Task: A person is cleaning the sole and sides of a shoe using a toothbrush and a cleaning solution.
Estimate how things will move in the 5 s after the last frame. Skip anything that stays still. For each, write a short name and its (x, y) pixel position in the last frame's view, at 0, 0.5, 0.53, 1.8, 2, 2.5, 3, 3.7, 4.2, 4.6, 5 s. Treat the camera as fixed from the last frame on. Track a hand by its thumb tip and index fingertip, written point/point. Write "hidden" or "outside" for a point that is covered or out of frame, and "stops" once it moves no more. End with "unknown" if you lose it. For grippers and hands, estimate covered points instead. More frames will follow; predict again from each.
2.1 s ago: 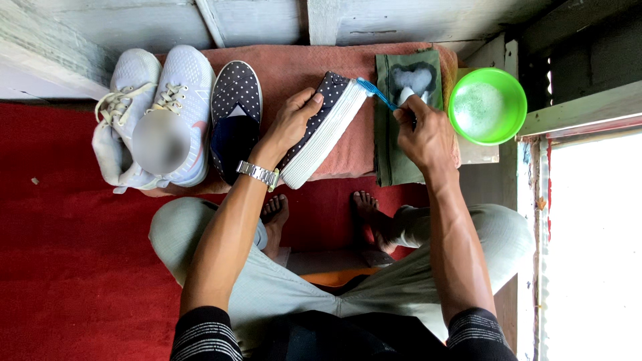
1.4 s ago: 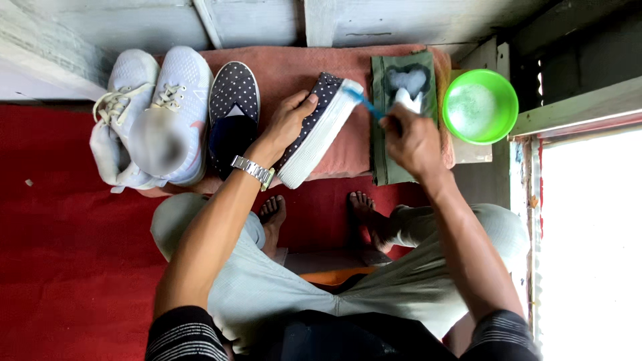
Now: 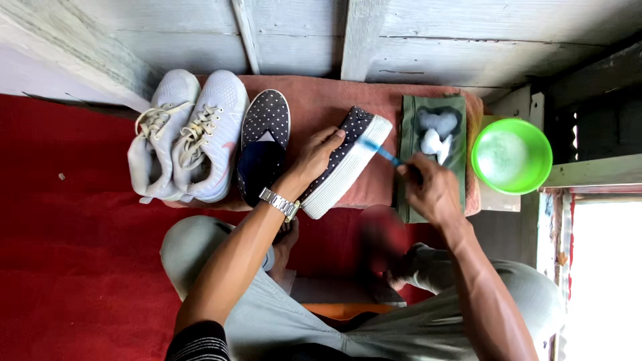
blue toothbrush: (388, 156) (381, 166) (379, 166) (393, 152) (387, 161) (413, 130) (406, 139) (398, 143) (387, 162) (391, 153) (384, 168)
right hand: (400, 169)/(404, 169) (394, 180)/(394, 178) (396, 178)/(397, 176) (407, 165)/(409, 161) (405, 174)/(403, 169) (428, 146)/(429, 149) (419, 148)/(420, 149) (412, 156)/(413, 153) (404, 168)/(402, 166) (410, 166)/(409, 166) (398, 177)/(394, 178)

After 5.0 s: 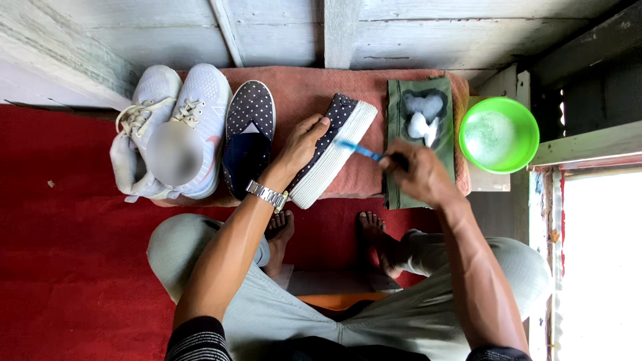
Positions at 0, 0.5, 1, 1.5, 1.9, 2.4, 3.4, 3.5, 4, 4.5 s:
blue toothbrush: (371, 154) (376, 146) (376, 149) (367, 161) (381, 143) (391, 122) (384, 138) (376, 149) (381, 143) (367, 164)
right hand: (386, 162)/(382, 163) (395, 157)/(392, 157) (400, 162)/(391, 163) (389, 168)/(381, 168) (398, 157)/(399, 154) (400, 138)/(404, 137) (402, 151)/(401, 146) (397, 162)/(388, 159) (399, 157)/(397, 153) (379, 172)/(376, 172)

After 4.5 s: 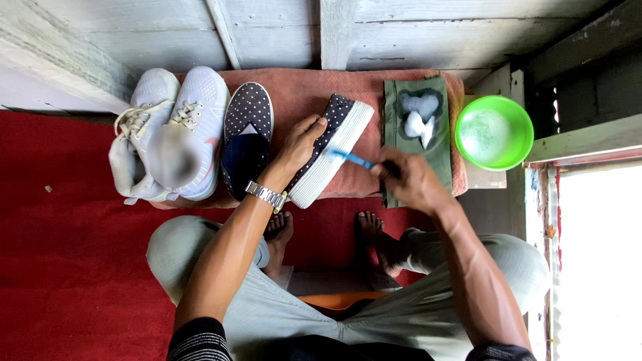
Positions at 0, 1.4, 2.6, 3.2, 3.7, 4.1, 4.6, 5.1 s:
blue toothbrush: (364, 162) (360, 167) (358, 166) (361, 164) (377, 139) (373, 146) (360, 161) (371, 146)
right hand: (376, 170)/(373, 171) (375, 175)/(371, 176) (375, 175)/(368, 173) (385, 180)/(372, 172) (396, 153)/(391, 150) (392, 160)/(390, 154) (380, 170)/(372, 167) (387, 161)/(382, 155)

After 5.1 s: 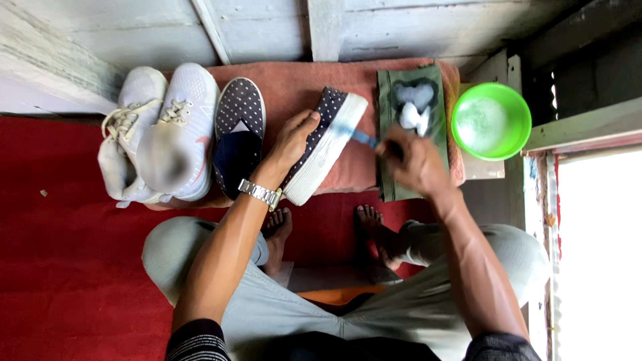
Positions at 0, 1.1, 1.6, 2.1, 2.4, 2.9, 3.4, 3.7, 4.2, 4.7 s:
blue toothbrush: (367, 140) (452, 97) (497, 131) (495, 131) (499, 128) (361, 159) (369, 150) (359, 155) (336, 177) (362, 148)
right hand: (384, 155)/(379, 149) (472, 122)/(469, 122) (501, 139)/(514, 145) (508, 142)/(512, 152) (509, 140)/(513, 147) (378, 165)/(373, 162) (384, 157)/(383, 157) (372, 165)/(372, 160) (367, 185)/(356, 177) (377, 158)/(377, 156)

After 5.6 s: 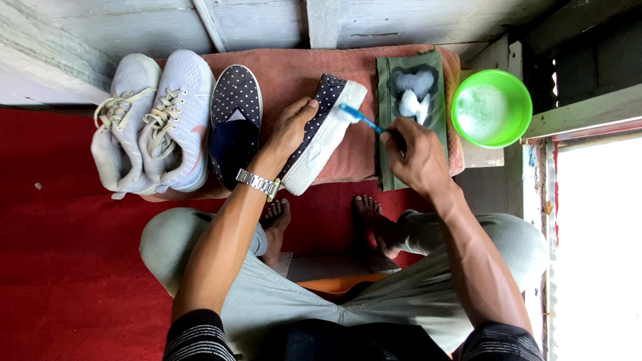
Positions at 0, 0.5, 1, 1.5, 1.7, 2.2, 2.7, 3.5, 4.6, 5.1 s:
blue toothbrush: (370, 124) (382, 108) (357, 138) (365, 132) (370, 127) (347, 149) (361, 140) (344, 168) (355, 155) (342, 169)
left hand: (321, 103)/(323, 118) (321, 103)/(323, 116) (319, 102)/(320, 114) (318, 99)/(321, 114) (312, 95)/(319, 108) (304, 82)/(310, 87) (319, 94)/(325, 106) (316, 94)/(320, 108) (316, 94)/(325, 104) (323, 94)/(328, 107)
right hand: (389, 136)/(386, 137) (399, 123)/(398, 124) (379, 151)/(376, 153) (377, 148)/(375, 150) (381, 145)/(377, 148) (360, 160)/(359, 173) (379, 150)/(379, 148) (369, 187)/(367, 180) (371, 170)/(371, 172) (369, 183)/(365, 178)

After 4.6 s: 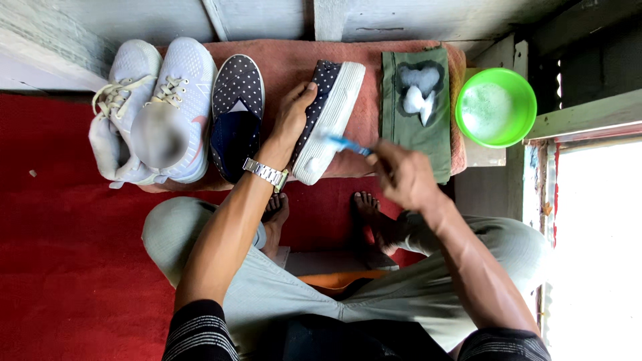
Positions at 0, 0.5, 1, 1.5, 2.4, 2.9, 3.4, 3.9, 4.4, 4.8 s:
blue toothbrush: (358, 149) (344, 164) (362, 141) (349, 161) (356, 153) (345, 163) (356, 154) (356, 158) (350, 162) (359, 154)
left hand: (320, 87)/(329, 97) (328, 87)/(333, 100) (321, 85)/(322, 84) (321, 87)/(321, 86) (322, 88)/(322, 87) (322, 86)/(322, 87) (319, 88)/(323, 87) (319, 91)/(324, 98) stops
right hand: (373, 165)/(373, 168) (371, 178)/(368, 174) (383, 155)/(381, 151) (379, 175)/(376, 175) (380, 161)/(378, 160) (371, 173)/(370, 172) (380, 165)/(376, 162) (375, 166)/(374, 165) (374, 176)/(374, 171) (376, 168)/(376, 159)

